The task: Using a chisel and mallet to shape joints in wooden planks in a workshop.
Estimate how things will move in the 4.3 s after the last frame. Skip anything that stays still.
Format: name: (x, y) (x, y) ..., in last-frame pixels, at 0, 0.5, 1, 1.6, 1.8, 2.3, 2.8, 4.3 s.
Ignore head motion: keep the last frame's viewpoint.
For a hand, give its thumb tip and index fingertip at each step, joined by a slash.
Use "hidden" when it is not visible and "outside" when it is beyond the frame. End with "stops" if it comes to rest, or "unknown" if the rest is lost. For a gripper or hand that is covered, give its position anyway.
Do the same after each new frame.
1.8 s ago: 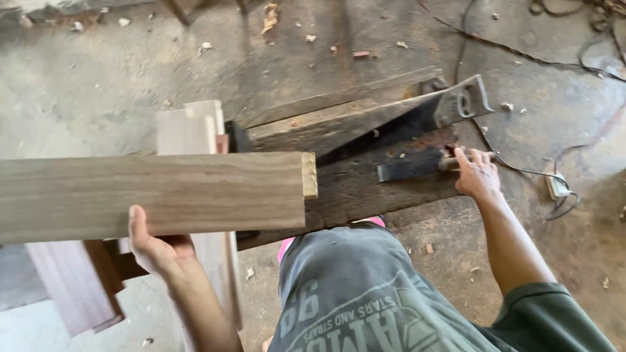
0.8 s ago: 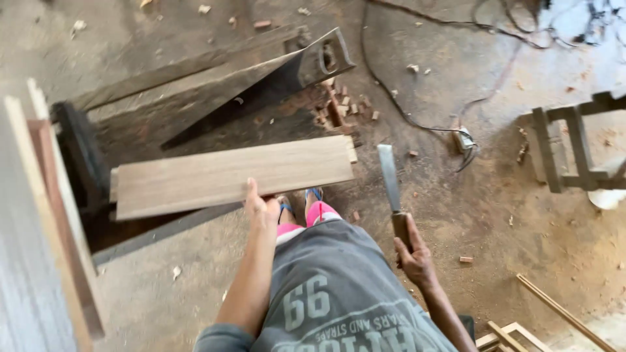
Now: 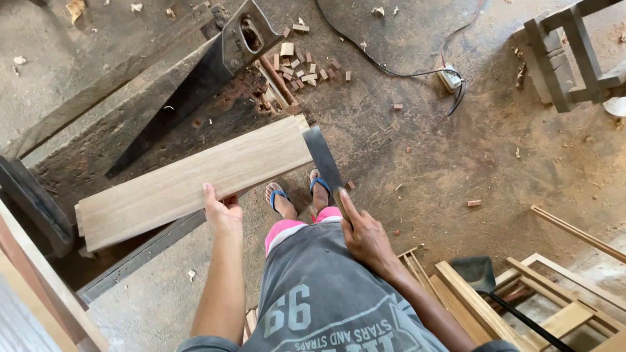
wide wooden plank with tenon ends: (196, 183) (197, 185) (196, 187) (209, 182) (213, 169) (169, 227) (151, 227) (167, 222)
wide chisel with wooden handle: (333, 181) (325, 173) (324, 162) (334, 146) (362, 139) (352, 141) (309, 146) (300, 118)
left hand: (204, 184)/(205, 184) (206, 186)/(206, 188) (209, 187)/(208, 190) (225, 182)/(236, 182) (244, 174)/(256, 188) (203, 203)/(180, 220) (199, 195)/(187, 219) (201, 199)/(188, 218)
right hand: (342, 223)/(346, 190) (337, 211)/(340, 179) (333, 193)/(339, 162) (343, 179)/(362, 151) (356, 178)/(361, 164) (354, 159)/(352, 141) (337, 161)/(325, 142) (321, 137)/(304, 130)

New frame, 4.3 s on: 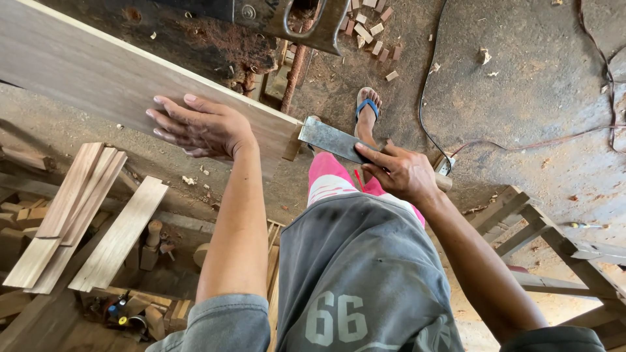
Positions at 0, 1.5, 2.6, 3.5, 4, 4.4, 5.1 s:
wide wooden plank with tenon ends: (122, 86) (128, 90) (127, 92) (133, 96) (124, 83) (128, 95) (133, 100)
wide chisel with wooden handle: (372, 154) (370, 166) (363, 178) (384, 157) (377, 144) (380, 164) (378, 166)
right hand: (362, 168)/(356, 145) (363, 179)/(360, 156) (356, 191)/(358, 170) (377, 174)/(369, 152) (370, 167)/(366, 145) (371, 180)/(369, 157) (369, 181)/(367, 158)

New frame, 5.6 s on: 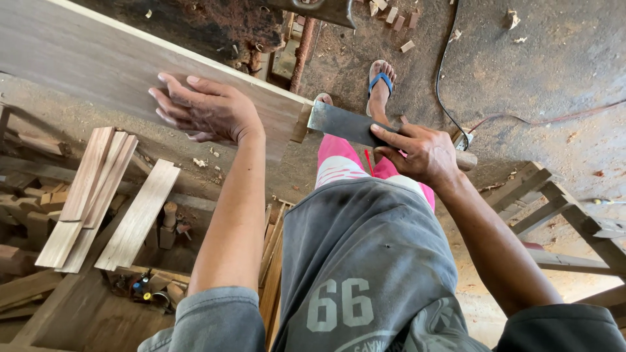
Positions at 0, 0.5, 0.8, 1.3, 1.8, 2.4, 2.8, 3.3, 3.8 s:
wide chisel with wooden handle: (386, 135) (381, 139) (403, 129) (385, 152) (383, 153) (383, 154) (385, 140) (379, 146) (382, 146)
right hand: (377, 154)/(375, 129) (368, 149)/(364, 129) (392, 143)/(396, 117) (374, 167)/(378, 143) (373, 170)/(377, 145) (373, 170)/(376, 146) (374, 155)/(375, 132) (374, 164)/(374, 138) (375, 163)/(375, 139)

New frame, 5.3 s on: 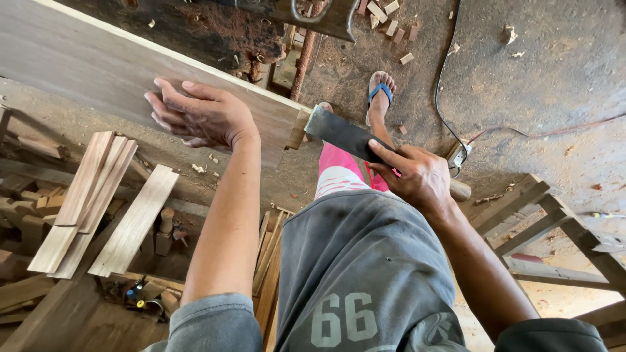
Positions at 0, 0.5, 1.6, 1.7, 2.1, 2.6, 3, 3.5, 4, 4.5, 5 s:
wide wooden plank with tenon ends: (125, 76) (128, 76) (131, 76) (131, 76) (131, 72) (128, 85) (116, 68) (122, 66) (157, 61) (120, 82) (104, 78)
wide chisel with wooden handle: (379, 154) (380, 142) (391, 143) (392, 143) (386, 139) (397, 137) (382, 161) (384, 181) (352, 198) (347, 211) (322, 192)
left hand: (186, 82)/(156, 79) (189, 83)/(162, 77) (192, 83)/(165, 80) (192, 83)/(165, 81) (194, 84)/(167, 77) (188, 84)/(161, 81) (190, 80)/(164, 77) (232, 91)/(191, 72) (216, 124)/(221, 30) (199, 111)/(187, 69) (208, 74)/(207, 48)
right hand: (370, 168)/(373, 143) (369, 153)/(368, 130) (383, 160)/(378, 135) (383, 159)/(378, 134) (380, 156)/(376, 131) (394, 150)/(395, 124) (381, 173)/(387, 144) (378, 184)/(379, 168) (355, 193)/(354, 180) (339, 207)/(366, 181) (326, 176)/(365, 155)

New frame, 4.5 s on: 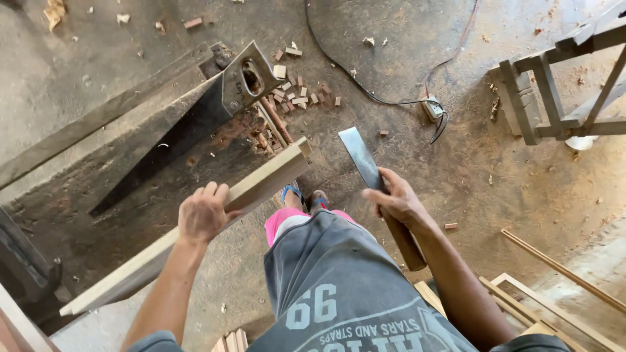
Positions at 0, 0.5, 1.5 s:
wide wooden plank with tenon ends: (196, 230) (187, 229) (210, 221)
wide chisel with wooden handle: (379, 194) (345, 191) (295, 195)
left hand: (244, 214)/(222, 196) (232, 187)/(222, 174) (240, 199)/(232, 183)
right hand: (369, 195)/(373, 167) (334, 177)/(348, 149) (290, 182)/(312, 158)

